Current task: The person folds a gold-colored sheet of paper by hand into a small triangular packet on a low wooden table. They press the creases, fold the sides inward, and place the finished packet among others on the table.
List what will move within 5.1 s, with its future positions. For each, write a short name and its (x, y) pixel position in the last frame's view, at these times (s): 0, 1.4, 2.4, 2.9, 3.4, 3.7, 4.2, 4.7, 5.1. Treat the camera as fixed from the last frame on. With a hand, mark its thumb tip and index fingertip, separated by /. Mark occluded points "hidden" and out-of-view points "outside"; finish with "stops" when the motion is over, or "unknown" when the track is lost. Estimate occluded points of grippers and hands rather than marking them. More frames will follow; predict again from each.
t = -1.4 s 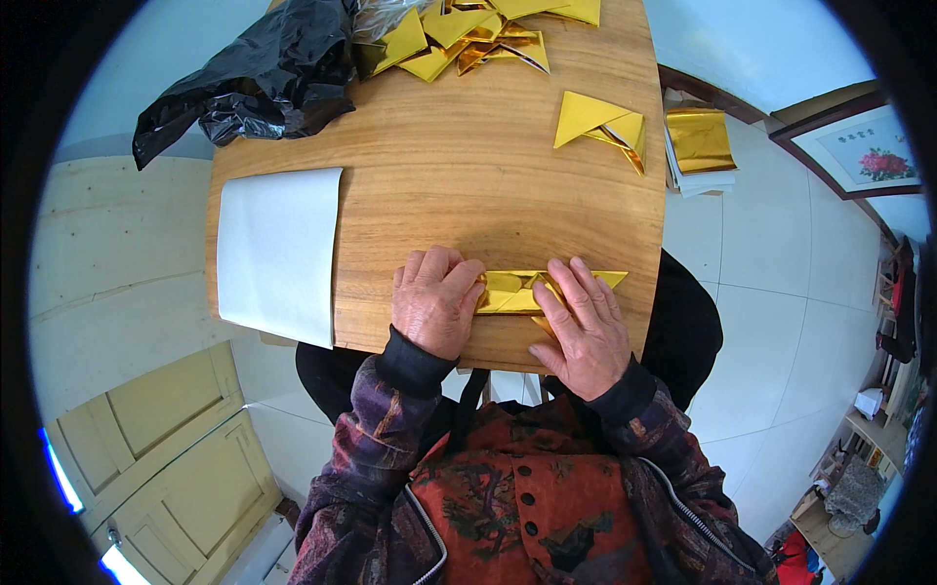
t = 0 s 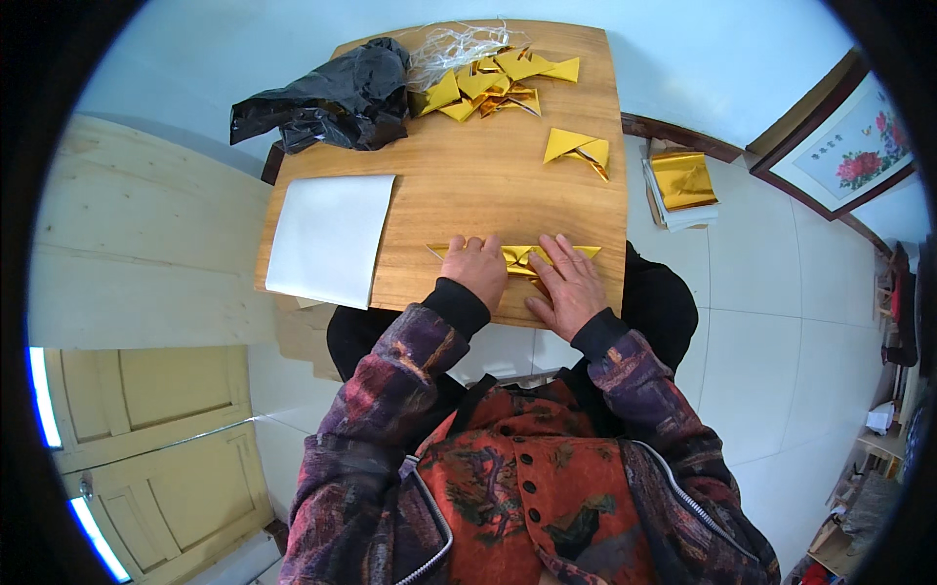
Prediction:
left hand: (495, 278)/(489, 255) (543, 320)/(524, 254) unknown
right hand: (531, 300)/(535, 257) (544, 301)/(538, 258) (561, 275)/(565, 233) (542, 287)/(548, 240) (522, 309)/(530, 251) (522, 311)/(531, 252) (527, 304)/(526, 253) (551, 304)/(563, 254) (547, 370)/(537, 330)

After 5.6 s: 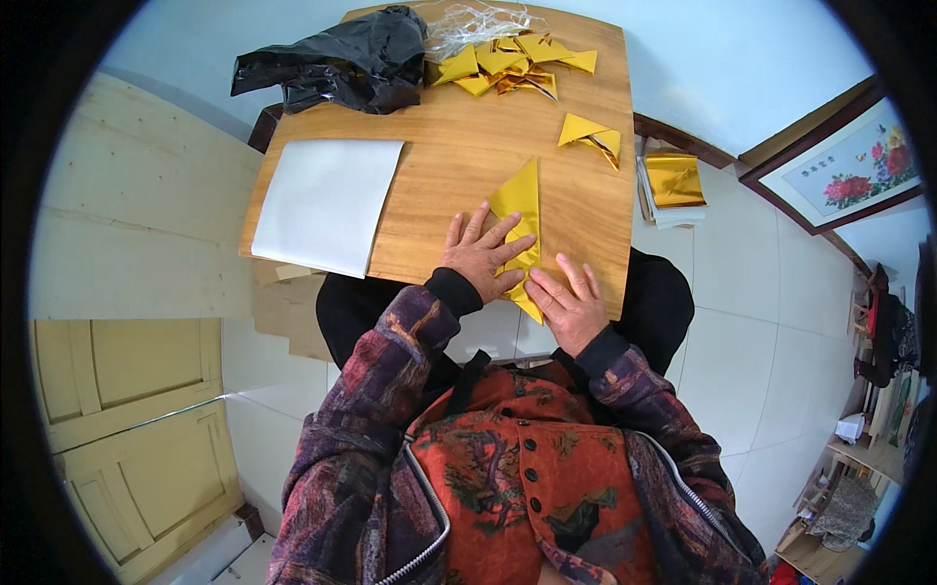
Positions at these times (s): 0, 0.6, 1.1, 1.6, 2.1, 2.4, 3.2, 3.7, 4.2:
left hand: (519, 277)/(529, 240) (516, 283)/(526, 243) (512, 278)/(526, 245) (506, 286)/(526, 248) (503, 287)/(526, 237) (500, 285)/(526, 232) (511, 267)/(538, 243) stops
right hand: (542, 308)/(529, 286) (558, 301)/(543, 289) (554, 307)/(543, 292) (556, 288)/(550, 284) (553, 252)/(560, 260) (552, 250)/(559, 254) (551, 248)/(560, 249) (554, 254)/(562, 256) (541, 290)/(540, 256)

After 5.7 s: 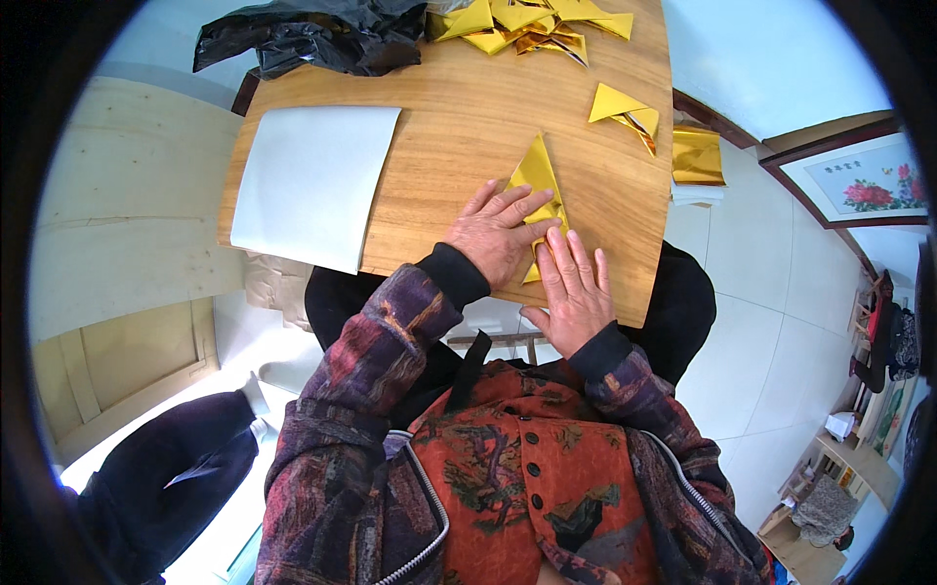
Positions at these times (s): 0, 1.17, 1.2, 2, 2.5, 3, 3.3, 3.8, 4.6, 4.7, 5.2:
gold foil paper sheet: (540, 208) (540, 207) (540, 208) (538, 212) (529, 221) (537, 223) (540, 222) (540, 227) (574, 292) (578, 304) (540, 305)
left hand: (527, 246)/(553, 222) (526, 237)/(555, 214) (526, 238)/(555, 214) (518, 231)/(545, 214) (514, 246)/(543, 225) (534, 261)/(553, 230) (536, 259)/(557, 232) (532, 265)/(556, 237) (541, 292)/(553, 280) (539, 305)/(555, 285) (453, 307)/(457, 273)
right hand: (526, 314)/(540, 248) (536, 308)/(518, 261) (537, 308)/(517, 263) (538, 331)/(548, 280) (530, 330)/(548, 276) (537, 327)/(546, 277) (545, 324)/(553, 275) (553, 303)/(551, 273) (608, 303)/(607, 299) (612, 309)/(610, 304) (641, 309)/(631, 315)

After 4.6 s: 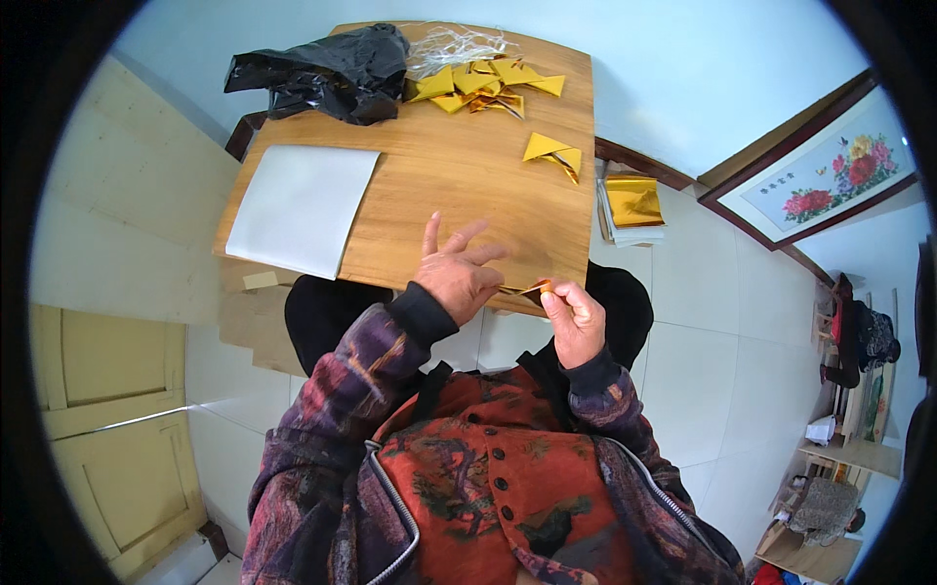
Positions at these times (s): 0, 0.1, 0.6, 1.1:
gold foil paper sheet: (515, 292) (518, 299) (484, 290) (464, 274)
left hand: (488, 296)/(497, 285) (487, 304)/(499, 285) (414, 299)/(418, 272) (487, 302)/(493, 283)
right hand: (543, 296)/(543, 295) (547, 298)/(545, 297) (568, 287)/(560, 294) (547, 290)/(543, 300)

